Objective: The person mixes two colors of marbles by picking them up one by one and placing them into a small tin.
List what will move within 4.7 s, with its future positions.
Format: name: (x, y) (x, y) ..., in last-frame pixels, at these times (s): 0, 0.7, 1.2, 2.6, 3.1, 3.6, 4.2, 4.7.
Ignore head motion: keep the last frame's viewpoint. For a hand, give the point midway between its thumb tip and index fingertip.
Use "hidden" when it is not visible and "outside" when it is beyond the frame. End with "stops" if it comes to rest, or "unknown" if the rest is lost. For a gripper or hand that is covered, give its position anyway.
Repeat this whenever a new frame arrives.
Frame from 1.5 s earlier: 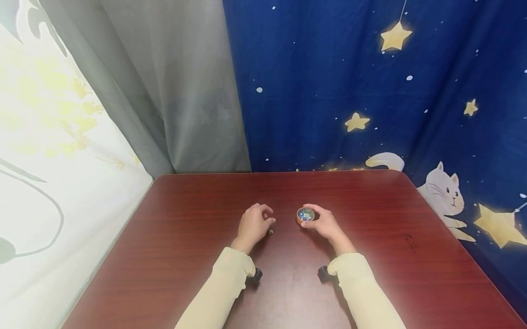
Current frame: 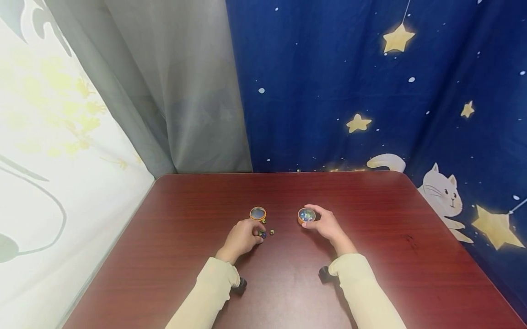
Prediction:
blue glass marble: (264, 235) (265, 235) (265, 236) (285, 221) (297, 219) (302, 220) stops
left hand: (259, 237) (260, 237) (260, 237) (280, 221) (292, 220) (299, 219) stops

